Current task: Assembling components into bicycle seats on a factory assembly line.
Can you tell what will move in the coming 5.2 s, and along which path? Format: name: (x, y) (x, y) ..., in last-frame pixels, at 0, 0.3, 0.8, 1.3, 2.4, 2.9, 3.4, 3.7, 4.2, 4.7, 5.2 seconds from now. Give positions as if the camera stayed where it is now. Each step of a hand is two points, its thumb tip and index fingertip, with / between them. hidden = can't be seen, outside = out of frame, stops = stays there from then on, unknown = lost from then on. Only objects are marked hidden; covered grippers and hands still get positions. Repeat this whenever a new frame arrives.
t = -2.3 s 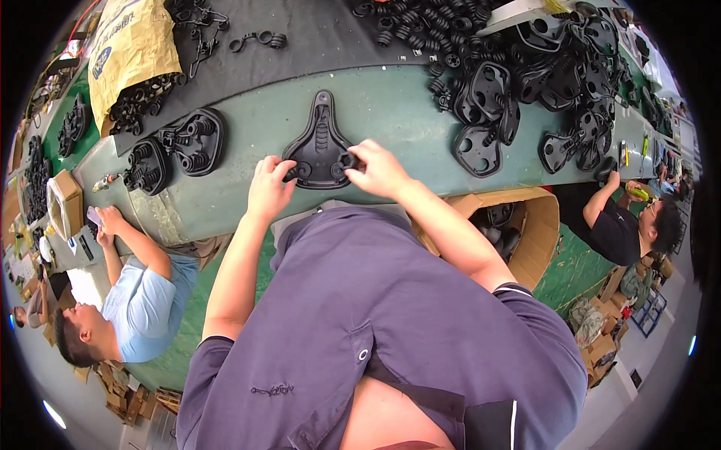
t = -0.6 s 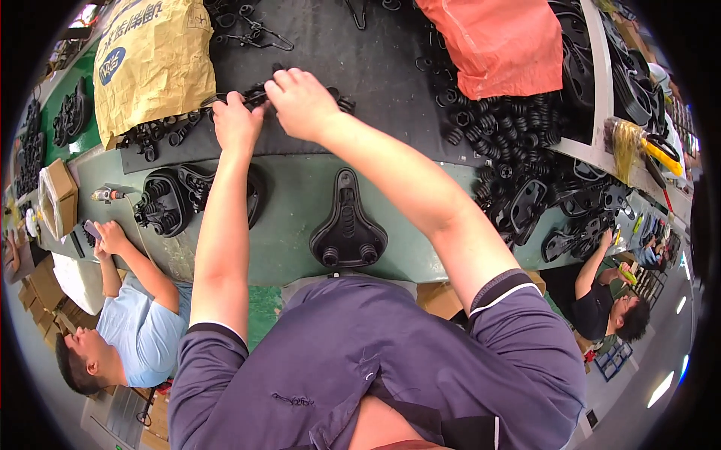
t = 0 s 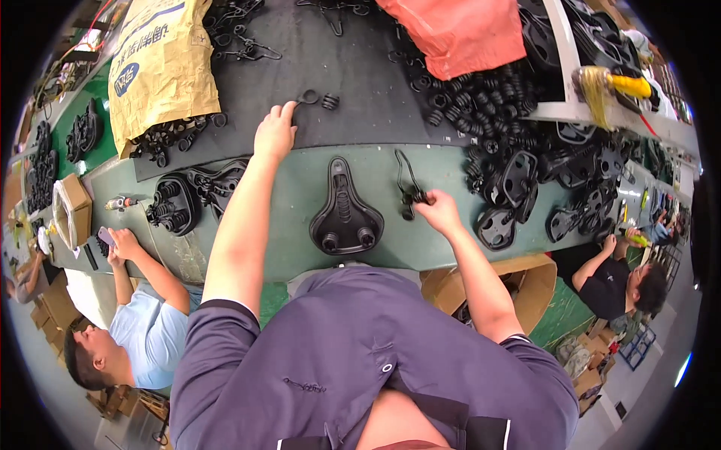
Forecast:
black bicycle saddle: (345, 216) (345, 216) (345, 216) (345, 216) (348, 217) (343, 215) (341, 208) (343, 212) (268, 265) (206, 249) (195, 250)
black wire saddle rail: (409, 186) (419, 194) (414, 219) (420, 255) (376, 207) (337, 226) (340, 197) (342, 204) (267, 266) (204, 247) hidden
black plastic ring clip: (305, 99) (300, 171) (321, 197) (338, 168) hidden hidden hidden hidden hidden hidden hidden
left hand: (294, 128)/(290, 101) (284, 173)/(293, 167) (329, 193)/(308, 201) (338, 189)/(344, 164) (330, 250)/(335, 230) (335, 248)/(333, 227) (343, 204)/(324, 194) (319, 188)/(314, 187) (295, 262)/(301, 256) (226, 243)/(229, 230) (301, 225)/(303, 221)
right hand: (414, 201)/(421, 197) (408, 222)/(419, 195) (410, 224)/(424, 194) (414, 257)/(431, 229) (371, 171)/(368, 186) (329, 222)/(351, 183) (335, 215)/(350, 182) (334, 208)/(358, 166) (291, 278)/(281, 236) (260, 268)/(258, 241) (449, 303)/(451, 299)

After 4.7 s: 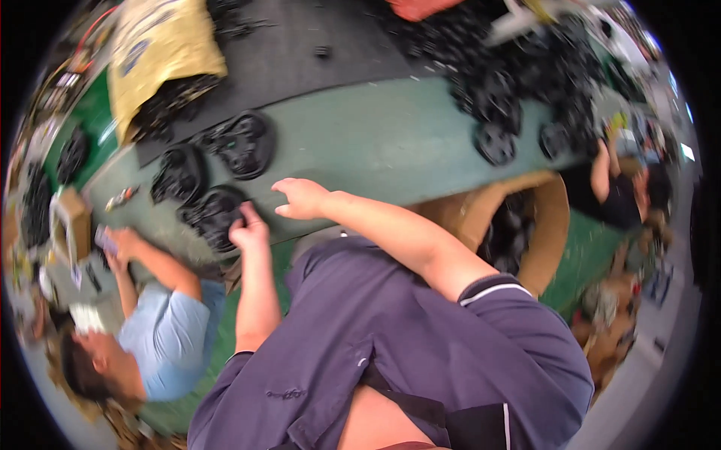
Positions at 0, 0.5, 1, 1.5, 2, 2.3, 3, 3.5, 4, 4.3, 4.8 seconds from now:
black saddle with green dot: hidden hidden (518, 229) (491, 231) (488, 227) (497, 224) (565, 198) (413, 148) (338, 155) (326, 154) (324, 153)
black bicycle saddle: hidden hidden hidden hidden hidden hidden (499, 152) (390, 100) (369, 112) stops
black bicycle saddle: hidden hidden (506, 245) (499, 252) (488, 247) (491, 258) (537, 256) (442, 171) (477, 190) (506, 207) (537, 107)
left hand: (237, 216)/(239, 204) (314, 171)/(315, 173) (512, 216)/(487, 214) (480, 227)/(462, 220) (475, 221)/(470, 222) (477, 229)/(474, 230) (526, 209)/(530, 195) (355, 169)/(366, 151) (312, 139)/(307, 129) (317, 180)/(297, 164) (318, 179)/(298, 163)
right hand: (279, 214)/(273, 188) (476, 237)/(476, 234) (508, 264)/(487, 270) (487, 254)/(478, 250) (476, 258)/(475, 254) (477, 269)/(478, 262) (526, 232)/(523, 217) (449, 193)/(445, 183) (491, 212)/(489, 205) (521, 229)/(517, 218) (541, 131)/(535, 131)

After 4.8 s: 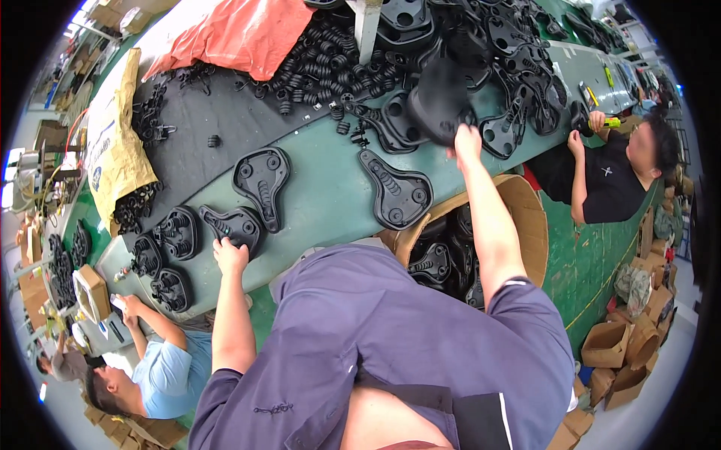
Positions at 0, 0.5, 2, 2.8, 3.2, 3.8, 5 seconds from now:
black bicycle saddle: (442, 99) (399, 149) (352, 189) stops
black saddle spring: hidden hidden (343, 117) (286, 146) (251, 204) (216, 238) (237, 235)
black saddle spring: hidden hidden hidden hidden (263, 202) (234, 234) (259, 217)
left hand: (240, 248)/(223, 238) (234, 247)/(212, 242) (264, 174)/(255, 150) (296, 233)/(295, 242) (249, 229)/(243, 197) (227, 247)/(222, 230) (165, 185)/(149, 192)
right hand: (461, 125)/(458, 126) (424, 181)/(418, 182) (346, 129)/(353, 115) (297, 152)/(289, 145) (268, 207)/(261, 201) (241, 243)/(235, 228) (266, 99)/(266, 93)

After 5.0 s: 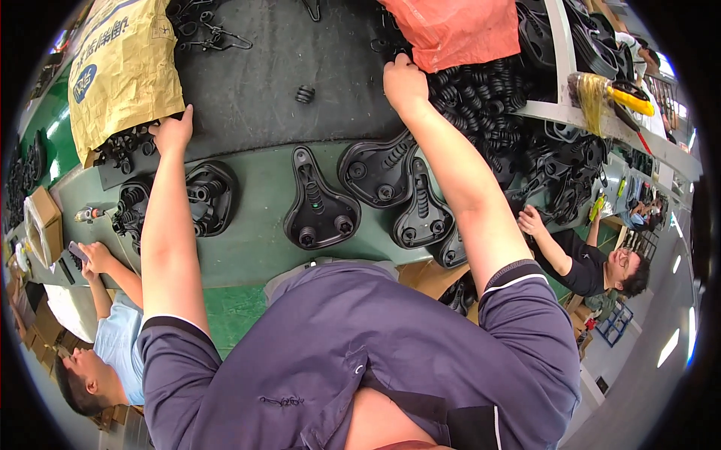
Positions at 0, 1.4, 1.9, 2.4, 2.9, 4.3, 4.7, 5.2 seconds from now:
black saddle with green dot: (319, 208) (319, 208) (319, 208) (320, 218) (321, 218) (320, 219) (321, 201) (326, 221)
black plastic ring clip: hidden (271, 185) (277, 217) hidden hidden hidden hidden hidden
black wire saddle rail: (391, 47) (400, 185) (395, 173) (339, 190) (310, 208) (321, 216) (321, 195) (328, 223)
left hand: (188, 109)/(159, 110) (266, 206)/(252, 197) (284, 224)/(273, 219) (315, 242)/(312, 222) (313, 240)/(308, 216) (317, 228)/(291, 203) (313, 194)/(300, 189) (285, 201)/(282, 196)
right hand: (392, 77)/(395, 70) (384, 212)/(393, 200) (386, 180)/(407, 145) (333, 148)/(334, 165) (327, 199)/(340, 181) (313, 218)/(329, 173) (312, 203)/(327, 172) (337, 219)/(347, 189)

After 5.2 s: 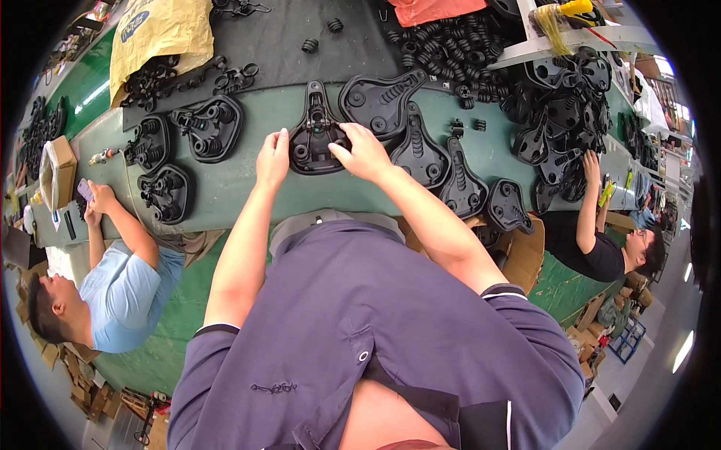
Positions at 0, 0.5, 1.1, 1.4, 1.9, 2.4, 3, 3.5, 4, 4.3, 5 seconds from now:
black saddle with green dot: (318, 137) (319, 141) (319, 139) (307, 142) (216, 202) (205, 189) stops
black bicycle saddle: (377, 102) (377, 102) (377, 102) (377, 102) (377, 102) (374, 103) (308, 159) (312, 162) (317, 139) stops
black bicycle saddle: (418, 152) (418, 152) (418, 152) (418, 152) (418, 152) (418, 152) (397, 170) (399, 147) stops
black wire saddle rail: (318, 129) (317, 138) (315, 136) (302, 139) (210, 203) (206, 185) stops
black saddle spring: hidden hidden hidden hidden hidden hidden (480, 124) (458, 116) (430, 108) (342, 140) (315, 152)
left hand: (283, 130)/(281, 134) (304, 162)/(301, 140) (300, 163)/(283, 146) (308, 178)/(309, 184) (237, 226)/(240, 220) (221, 206)/(238, 204) (298, 152)/(281, 138) (303, 152)/(282, 141) (333, 149)/(339, 126) (337, 154)/(341, 132) (300, 170)/(300, 151)
right hand: (331, 149)/(342, 124) (338, 160)/(342, 144) (345, 143)/(356, 140) (337, 149)/(337, 151) (286, 181)/(287, 168) (393, 100)/(404, 86) (387, 169)/(392, 154) (464, 127)/(485, 124) (424, 120)/(429, 103) (352, 167)/(349, 139) (322, 165)/(320, 147)

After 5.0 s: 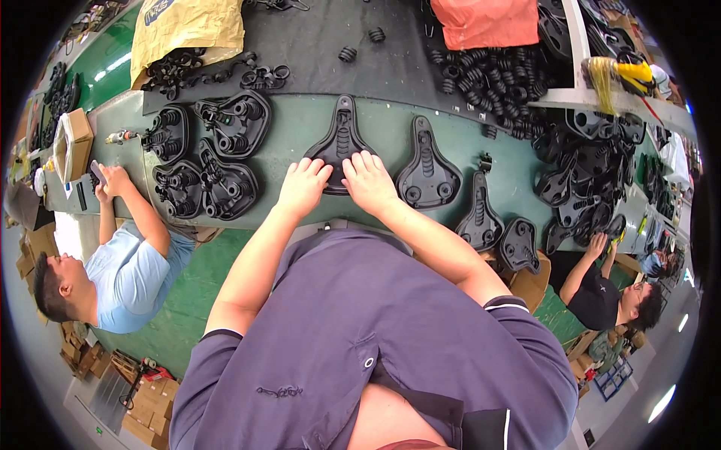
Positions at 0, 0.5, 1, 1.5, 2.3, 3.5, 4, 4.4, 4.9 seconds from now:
black saddle spring: (340, 173) (322, 176) (322, 176) (322, 176) (322, 176) hidden hidden hidden hidden
black plastic ring clip: hidden hidden (304, 68) (298, 90) (295, 177) hidden hidden hidden hidden
black wire saddle rail: hidden (420, 12) (425, 13) (420, 50) (408, 164) (397, 161) (339, 150) (333, 154) (337, 136)
left hand: (322, 184)/(324, 165) (279, 85)/(280, 69) (309, 108)/(311, 93) (293, 109)/(294, 94) (275, 179)/(288, 158) (322, 186)/(332, 166) (323, 186)/(328, 165) (324, 187)/(327, 164) (339, 146)/(325, 136)
right hand: (345, 182)/(346, 164) (368, 60)/(380, 47) (419, 27)/(427, 24) (449, 92)/(444, 87) (413, 173)/(420, 145) (388, 140)/(386, 155) (330, 150)/(353, 128) (321, 155)/(351, 127) (335, 155)/(350, 124)

